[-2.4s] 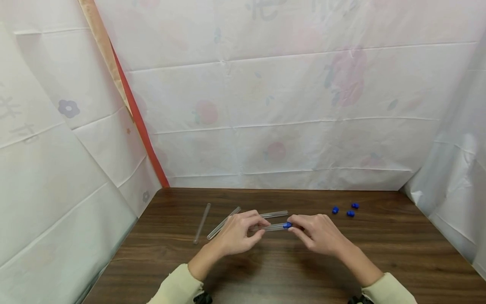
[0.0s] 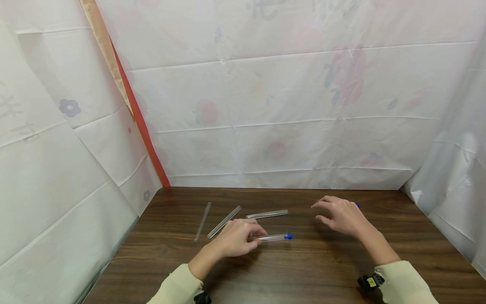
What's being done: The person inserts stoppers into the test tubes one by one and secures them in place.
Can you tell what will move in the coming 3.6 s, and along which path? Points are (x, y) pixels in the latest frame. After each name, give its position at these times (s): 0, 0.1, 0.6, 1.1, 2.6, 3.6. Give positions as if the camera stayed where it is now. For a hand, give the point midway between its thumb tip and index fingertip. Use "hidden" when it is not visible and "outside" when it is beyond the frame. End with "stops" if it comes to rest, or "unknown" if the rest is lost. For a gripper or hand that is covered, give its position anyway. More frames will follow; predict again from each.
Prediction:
blue stopper: (288, 236) (288, 237) (287, 241) (286, 244) stops
left hand: (257, 241) (257, 241) (257, 244) (257, 247) (245, 239) (220, 223)
right hand: (309, 214) (310, 214) (314, 215) (315, 216) (323, 213) (328, 210)

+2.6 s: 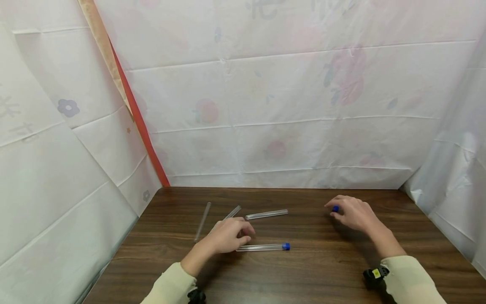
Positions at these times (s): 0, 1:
left hand: (245, 239) (220, 223)

